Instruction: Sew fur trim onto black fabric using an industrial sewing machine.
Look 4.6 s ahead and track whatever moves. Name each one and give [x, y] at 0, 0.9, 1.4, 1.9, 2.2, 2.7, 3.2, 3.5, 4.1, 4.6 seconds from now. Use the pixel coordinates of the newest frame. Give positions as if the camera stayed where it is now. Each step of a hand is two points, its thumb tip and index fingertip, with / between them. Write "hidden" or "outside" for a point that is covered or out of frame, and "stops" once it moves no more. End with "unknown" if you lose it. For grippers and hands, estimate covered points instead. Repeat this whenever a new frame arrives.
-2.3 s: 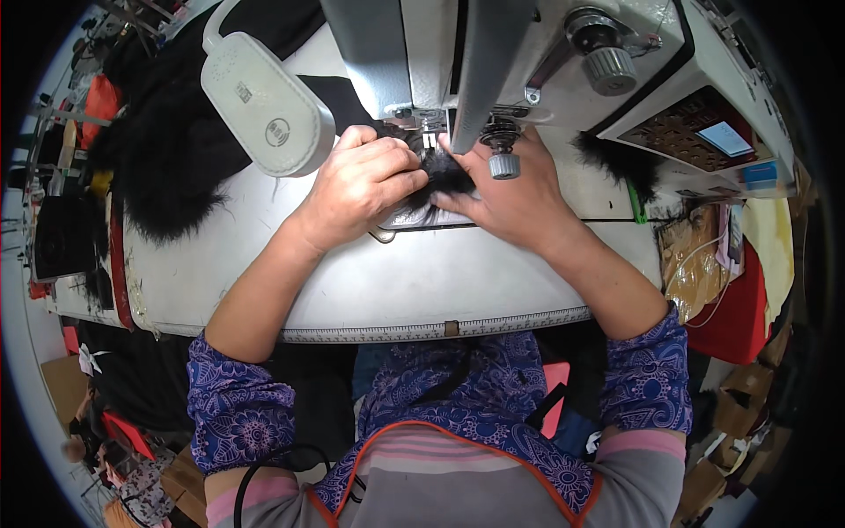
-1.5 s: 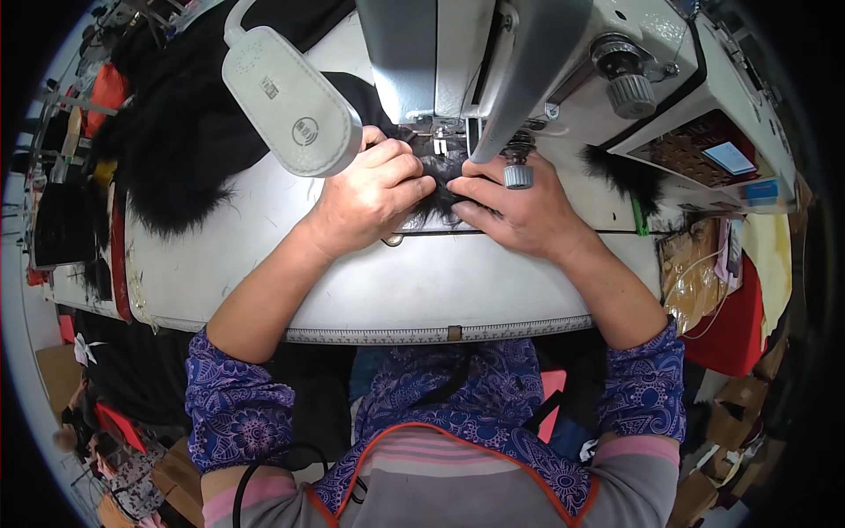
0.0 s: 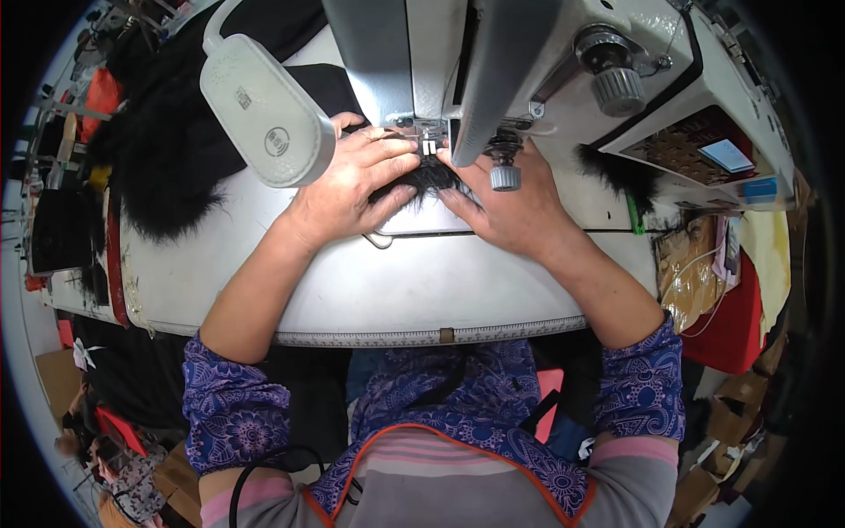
black fur-trimmed garment: [182, 112] [187, 114] [176, 109] [174, 91] [177, 101] [174, 111] [184, 109] stops
black fur cuff trim: [425, 177] [424, 190] [402, 187] [403, 184] [409, 209] [413, 191] [426, 195] stops
left hand: [409, 192]/[417, 162] [395, 185]/[411, 172] [332, 97]/[333, 71] [350, 81]/[358, 51] [377, 182]/[398, 166] [388, 187]/[404, 172] [399, 183]/[415, 170] [392, 185]/[415, 181] [393, 195]/[415, 185] [400, 193]/[412, 180]
right hand: [452, 194]/[447, 156] [458, 195]/[448, 170] [452, 205]/[435, 191] [449, 213]/[437, 189] [446, 214]/[433, 190] [454, 194]/[447, 180] [455, 190]/[446, 175] [463, 185]/[448, 175] [467, 195]/[452, 185] [457, 185]/[457, 180]

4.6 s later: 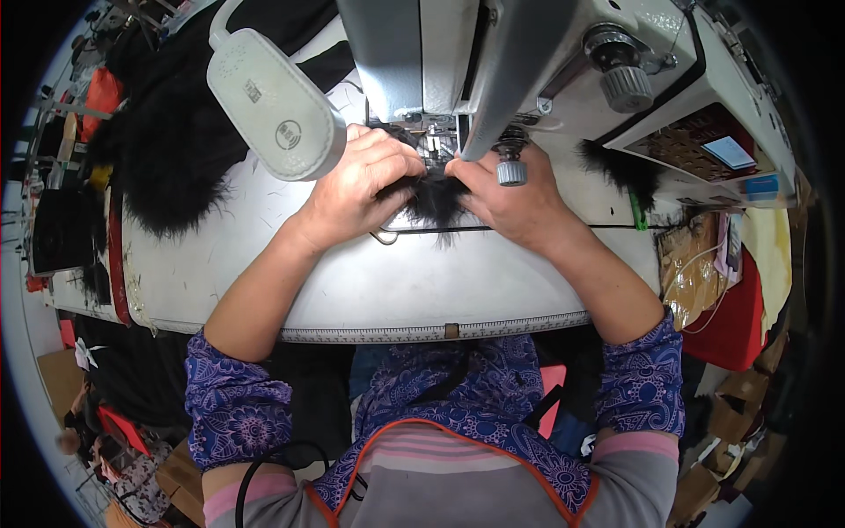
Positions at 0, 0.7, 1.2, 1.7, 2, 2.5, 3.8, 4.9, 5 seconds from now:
black fur cuff trim: [433, 193] [426, 180] [433, 175] [430, 174] [432, 176] [445, 192] [432, 180] [425, 162] [423, 162]
left hand: [404, 189]/[416, 175] [392, 179]/[413, 165] [391, 170]/[419, 159] [394, 166]/[419, 156] [399, 174]/[420, 163] [411, 192]/[427, 174] [398, 174]/[421, 160] [390, 162]/[408, 145] [389, 162]/[402, 146]
right hand: [461, 181]/[461, 176] [466, 191]/[452, 162] [466, 184]/[453, 151] [465, 184]/[451, 149] [465, 181]/[452, 151] [468, 189]/[453, 174] [474, 190]/[456, 163] [460, 180]/[450, 145] [459, 179]/[455, 148]

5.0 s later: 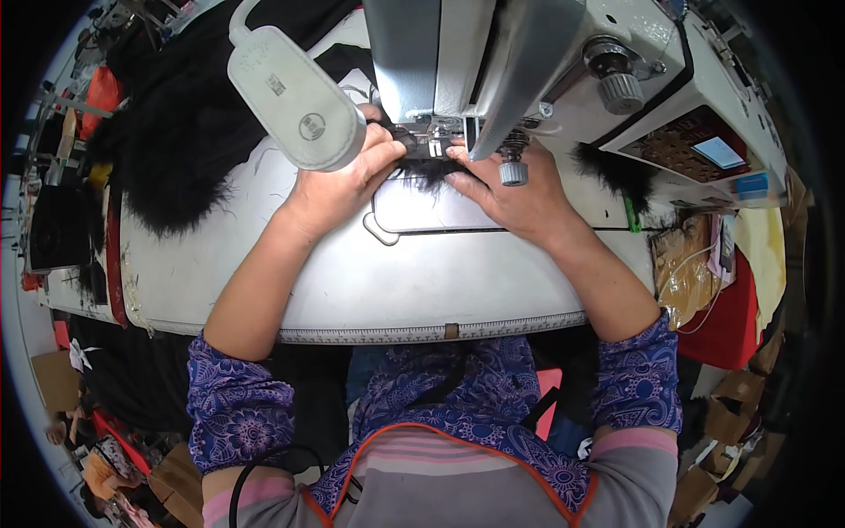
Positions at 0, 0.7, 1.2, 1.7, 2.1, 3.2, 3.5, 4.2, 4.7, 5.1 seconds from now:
black fur-trimmed garment: [191, 103] [193, 105] [193, 105] [198, 104] [190, 117] [213, 85] [225, 80] [238, 106] [200, 150] [253, 148]
black fur cuff trim: [422, 166] [431, 184] [437, 172] [439, 167] [422, 151] [101, 156] [106, 143] [106, 137] [61, 235] [161, 222]
left hand: [389, 166]/[402, 150] [402, 202]/[416, 188] [410, 189]/[420, 164] [411, 183]/[421, 158] [402, 162]/[403, 128] [136, 105]/[142, 119] [121, 135]/[119, 155] [117, 120]/[125, 122] [66, 261]/[60, 230] [163, 216]/[176, 175]
right hand: [458, 183]/[454, 153] [464, 199]/[448, 178] [468, 180]/[454, 158] [469, 177]/[456, 154] [475, 175]/[466, 159] [430, 231]/[423, 220] [470, 246]/[464, 237] [471, 239]/[466, 231] [441, 251]/[432, 243] [211, 255]/[195, 219]

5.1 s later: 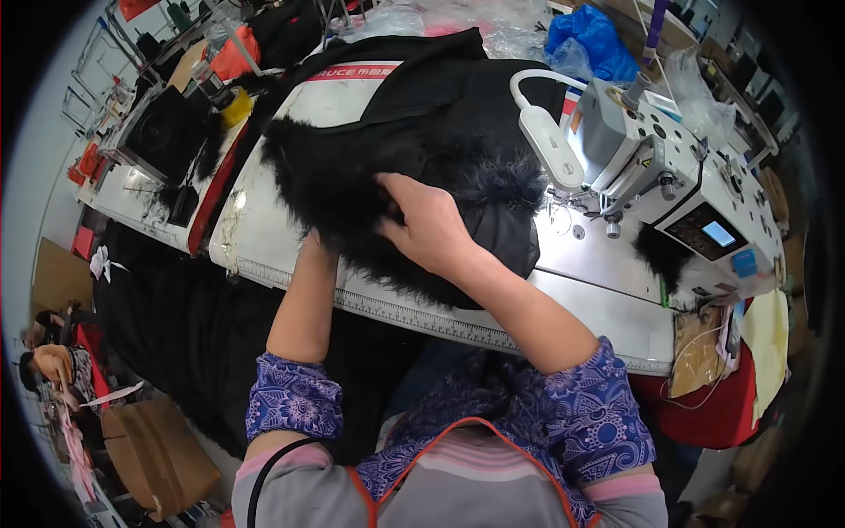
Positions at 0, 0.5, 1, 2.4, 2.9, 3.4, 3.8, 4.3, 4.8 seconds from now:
black fur-trimmed garment: [429, 165] [440, 161] [443, 177] [392, 125] [416, 163] [420, 163] [425, 180] [417, 170] [405, 144]
black fur cuff trim: [327, 178] [324, 189] [319, 206] [341, 150] stops
left hand: [306, 179]/[337, 154] [365, 133]/[363, 114] [361, 136]/[359, 111] [180, 305]/[186, 310] [487, 317]/[482, 280] [463, 273]/[467, 264] [440, 245]/[446, 244] [473, 274]/[469, 264] [406, 171]/[392, 150]
right hand: [379, 222]/[380, 188] [357, 258]/[359, 245] [366, 308]/[366, 293] [403, 183]/[406, 164] [493, 310]/[489, 294] [506, 271]/[503, 262] [481, 316]/[490, 286] [442, 336]/[459, 320] [604, 317]/[600, 281]

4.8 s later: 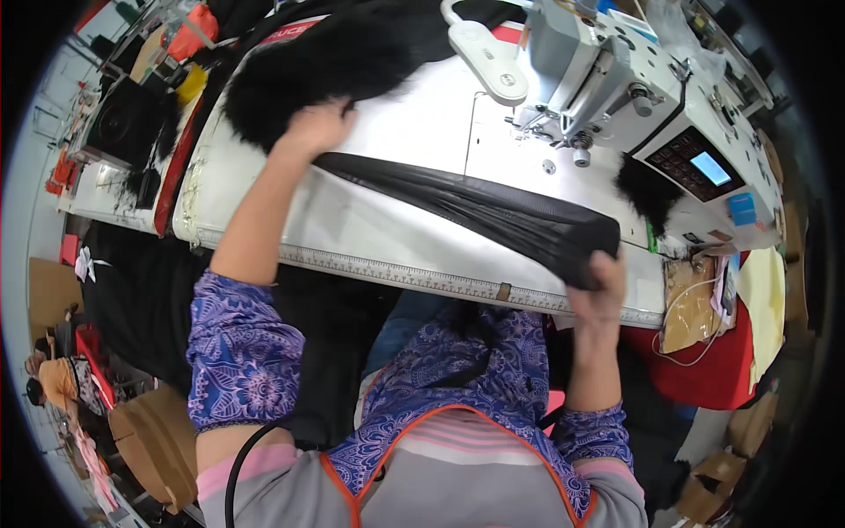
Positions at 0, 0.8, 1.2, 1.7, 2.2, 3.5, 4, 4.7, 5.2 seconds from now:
black fur-trimmed garment: [343, 86] [328, 81] [341, 82] [327, 80] stops
black fur strip: [647, 189] [647, 189] [643, 188] [605, 201] [564, 217] [496, 225] [509, 206] [512, 202] [515, 195]
left hand: [359, 117]/[346, 98] [334, 128]/[341, 111] [395, 162]/[401, 155] [440, 225]/[446, 218] [513, 268]/[525, 259] [442, 172]/[446, 166] [489, 172]/[490, 156] [501, 177]/[506, 166] [501, 164]/[508, 153]
right hand: [583, 261]/[576, 220] [617, 214]/[624, 199] [649, 189]/[657, 181] [585, 244]/[601, 222] [591, 232]/[593, 216] [514, 289]/[518, 278] [517, 190]/[521, 179] [523, 181]/[524, 166] [521, 172]/[524, 158]

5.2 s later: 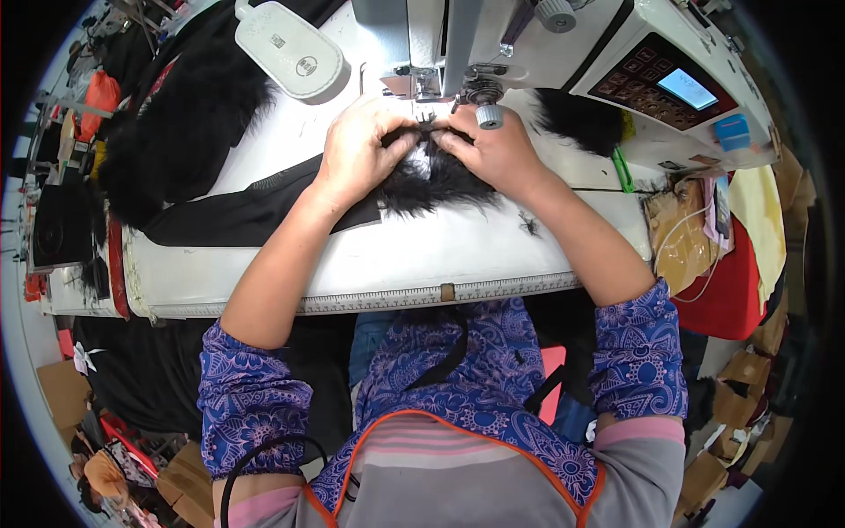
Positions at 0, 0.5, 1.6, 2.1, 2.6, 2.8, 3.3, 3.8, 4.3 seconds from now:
black fur strip: [429, 178] [429, 165] [430, 163] [431, 166] [434, 163] [434, 159] [441, 162] [453, 210] [385, 238]
left hand: [413, 138]/[416, 124] [405, 127]/[410, 113] [405, 124]/[405, 113] [408, 125]/[411, 114] [410, 123]/[412, 112] [411, 121]/[412, 111] [408, 126]/[406, 115] [356, 193]/[349, 188] [356, 228]/[371, 217]
right hand: [438, 141]/[438, 124] [439, 126]/[441, 114] [437, 123]/[442, 109] [441, 128]/[445, 113] [438, 119]/[452, 118] [443, 119]/[453, 111] [446, 134]/[453, 119] [487, 196]/[495, 187] [408, 213]/[411, 200]

